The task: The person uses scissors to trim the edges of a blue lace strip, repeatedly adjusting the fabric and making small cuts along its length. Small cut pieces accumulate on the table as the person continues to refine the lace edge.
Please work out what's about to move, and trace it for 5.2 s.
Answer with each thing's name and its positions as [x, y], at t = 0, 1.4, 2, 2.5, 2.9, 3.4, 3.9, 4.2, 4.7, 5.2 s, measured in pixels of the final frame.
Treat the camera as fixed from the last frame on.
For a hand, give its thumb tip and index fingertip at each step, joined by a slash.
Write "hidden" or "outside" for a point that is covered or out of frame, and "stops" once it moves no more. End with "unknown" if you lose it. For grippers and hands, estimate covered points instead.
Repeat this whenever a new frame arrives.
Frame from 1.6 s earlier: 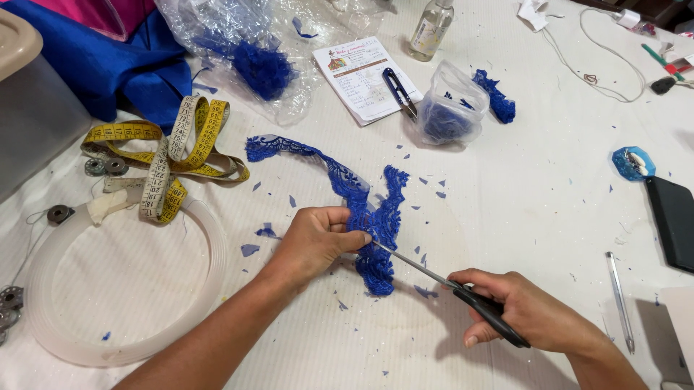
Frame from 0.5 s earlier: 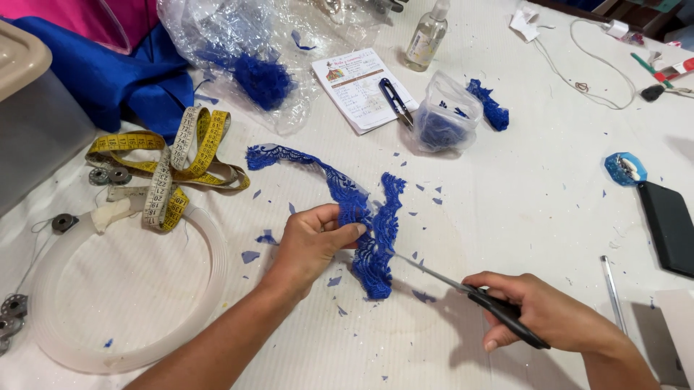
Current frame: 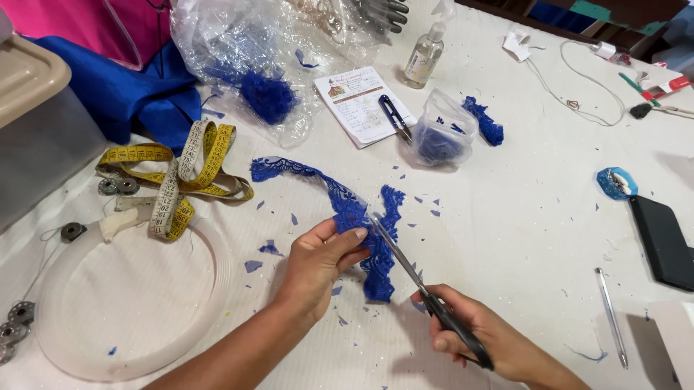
left hand: [364, 232]/[352, 217] [377, 240]/[376, 227] [369, 235]/[365, 227] [376, 241]/[372, 235] stops
right hand: [425, 335]/[411, 301] [415, 334]/[408, 292] [415, 342]/[407, 295] [413, 341]/[404, 296] [411, 337]/[403, 294] [413, 338]/[404, 294] [411, 336]/[404, 293] [412, 333]/[404, 292] [412, 334]/[404, 293] [416, 328]/[408, 290]

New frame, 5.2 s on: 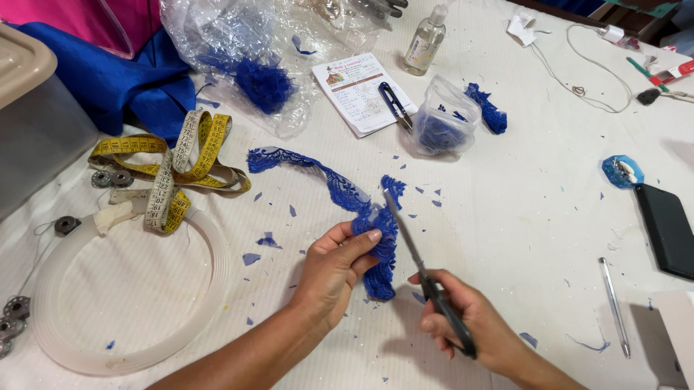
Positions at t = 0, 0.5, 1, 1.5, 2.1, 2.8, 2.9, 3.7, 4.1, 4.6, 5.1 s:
blue lace strip: [370, 223] [365, 223] [358, 217] [358, 217] [372, 231] [372, 245] [372, 245] [373, 242] [373, 223] stops
black-handled scissors: [425, 276] [450, 278] [436, 286] [433, 285] [455, 294] [449, 302] [449, 302] [456, 305] [448, 282] stops
left hand: [378, 234]/[373, 226] [365, 238]/[364, 203] [363, 229]/[361, 203] [364, 228]/[360, 206] [372, 250]/[377, 237] [366, 261]/[371, 254] [366, 261]/[370, 251] [366, 253]/[369, 239] [368, 234]/[369, 217] stops
right hand: [417, 320]/[408, 281] [459, 321]/[438, 284] [444, 333]/[426, 294] [439, 333]/[423, 294] [482, 346]/[444, 298] [471, 352]/[439, 308] [472, 353]/[439, 308] [476, 359]/[443, 305] [459, 332]/[435, 286] [455, 336]/[434, 288] [454, 337]/[432, 289]

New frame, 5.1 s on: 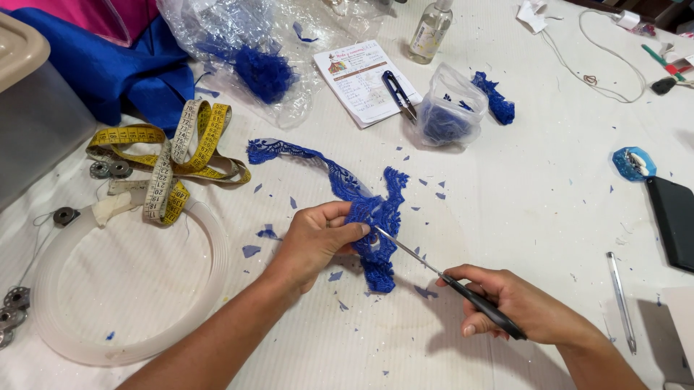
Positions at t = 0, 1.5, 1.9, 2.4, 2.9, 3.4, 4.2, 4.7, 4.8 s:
blue lace strip: [372, 216] [373, 251] [372, 259] [373, 259] [374, 259] [375, 255] [362, 224] stops
black-handled scissors: [446, 278] [454, 302] [447, 307] [446, 307] [444, 306] [449, 310] [436, 273] stops
left hand: [368, 227]/[372, 214] [368, 261]/[373, 262] [369, 269]/[372, 274] [368, 270]/[371, 275] [368, 270]/[371, 275] [368, 261]/[372, 264] [363, 212]/[370, 206] stops
right hand: [456, 332]/[435, 284] [481, 355]/[441, 301] [474, 359]/[435, 308] [473, 361]/[436, 308] [471, 363]/[434, 307] [476, 369]/[438, 309] [444, 321]/[424, 281] [436, 322]/[421, 281] [437, 321]/[421, 282]

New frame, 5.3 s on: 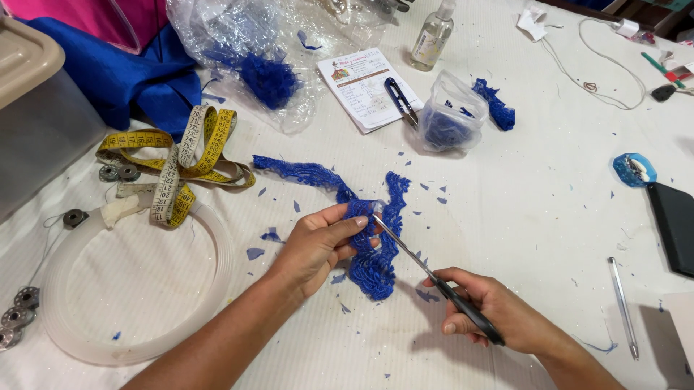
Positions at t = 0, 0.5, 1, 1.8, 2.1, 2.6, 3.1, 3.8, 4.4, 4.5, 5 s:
blue lace strip: [365, 231] [363, 233] [371, 272] [369, 277] [370, 276] [371, 276] [349, 269] [354, 228] [386, 230] [388, 237] [400, 244]
black-handled scissors: [433, 278] [451, 288] [446, 311] [439, 319] [439, 318] [439, 320] [452, 325] [447, 285] [455, 260] [465, 244] [444, 210]
left hand: [368, 220]/[372, 213] [366, 227]/[373, 219] [369, 274]/[364, 283] [365, 288]/[359, 295] [365, 287]/[359, 296] [364, 287]/[359, 296] [366, 260]/[360, 271] [359, 213]/[362, 213] [381, 238]/[380, 215] [387, 249]/[388, 228] [399, 262]/[397, 241]
right hand: [438, 326]/[422, 287] [473, 340]/[440, 293] [478, 365]/[438, 312] [470, 376]/[429, 322] [468, 374]/[430, 322] [466, 377]/[430, 322] [483, 385]/[439, 325] [470, 327]/[433, 294] [473, 298]/[432, 270] [475, 281]/[443, 254] [421, 251]/[420, 220]

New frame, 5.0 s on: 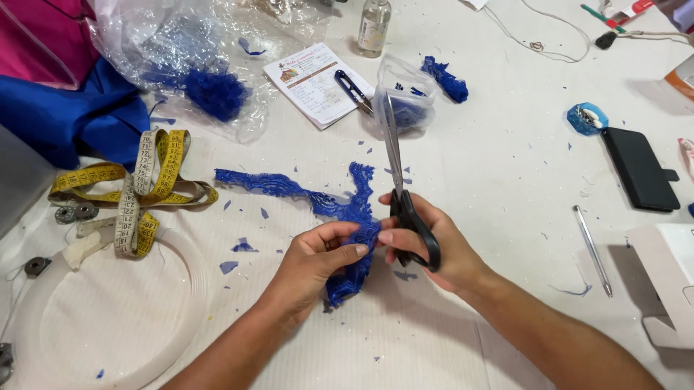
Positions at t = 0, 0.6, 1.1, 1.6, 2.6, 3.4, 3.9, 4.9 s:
blue lace strip: [364, 231] [349, 233] [334, 217] [338, 220] [345, 221] [346, 220] [339, 252] [335, 270]
black-handled scissors: [399, 191] [370, 186] [424, 249] [409, 272] [402, 272] [401, 270] [436, 282] [419, 292]
left hand: [366, 249]/[363, 228] [363, 252]/[364, 241] [340, 228]/[339, 211] [344, 235]/[342, 206] [350, 242]/[345, 216] [350, 243]/[341, 215] [339, 244]/[302, 264] [338, 265]/[332, 277]
right hand: [383, 234]/[380, 204] [357, 237]/[360, 185] [436, 291]/[412, 261] [417, 313]/[396, 282] [405, 319]/[394, 280] [405, 321]/[394, 278] [472, 331]/[432, 283] [450, 338]/[412, 300]

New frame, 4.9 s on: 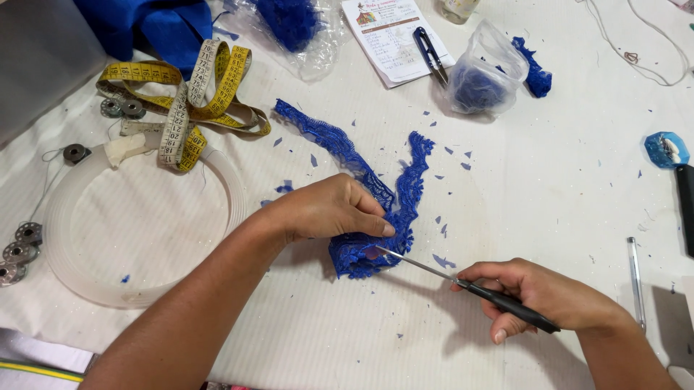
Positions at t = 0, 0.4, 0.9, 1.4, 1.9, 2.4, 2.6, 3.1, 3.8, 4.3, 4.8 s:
blue lace strip: [389, 238] [390, 240] [391, 240] [390, 244] [388, 249] [387, 251] [386, 252] [383, 255] [377, 264] [374, 270] [373, 271]
black-handled scissors: [460, 283] [459, 283] [460, 285] [456, 288] [456, 291] [455, 289] [456, 291] [458, 294] [457, 296] [454, 295] [452, 293]
left hand: [393, 235]/[384, 244] [394, 237]/[380, 250] [383, 245]/[378, 248] [381, 256]/[378, 256] [378, 263]/[377, 265] [378, 267]/[383, 262] [371, 261]/[388, 245] [366, 267]/[388, 249] [363, 277]/[385, 261] [360, 281]/[382, 268] [360, 283]/[382, 269]
right hand: [487, 337]/[447, 289] [488, 336]/[447, 292] [490, 340]/[447, 291] [490, 344]/[445, 293] [494, 350]/[445, 295] stops

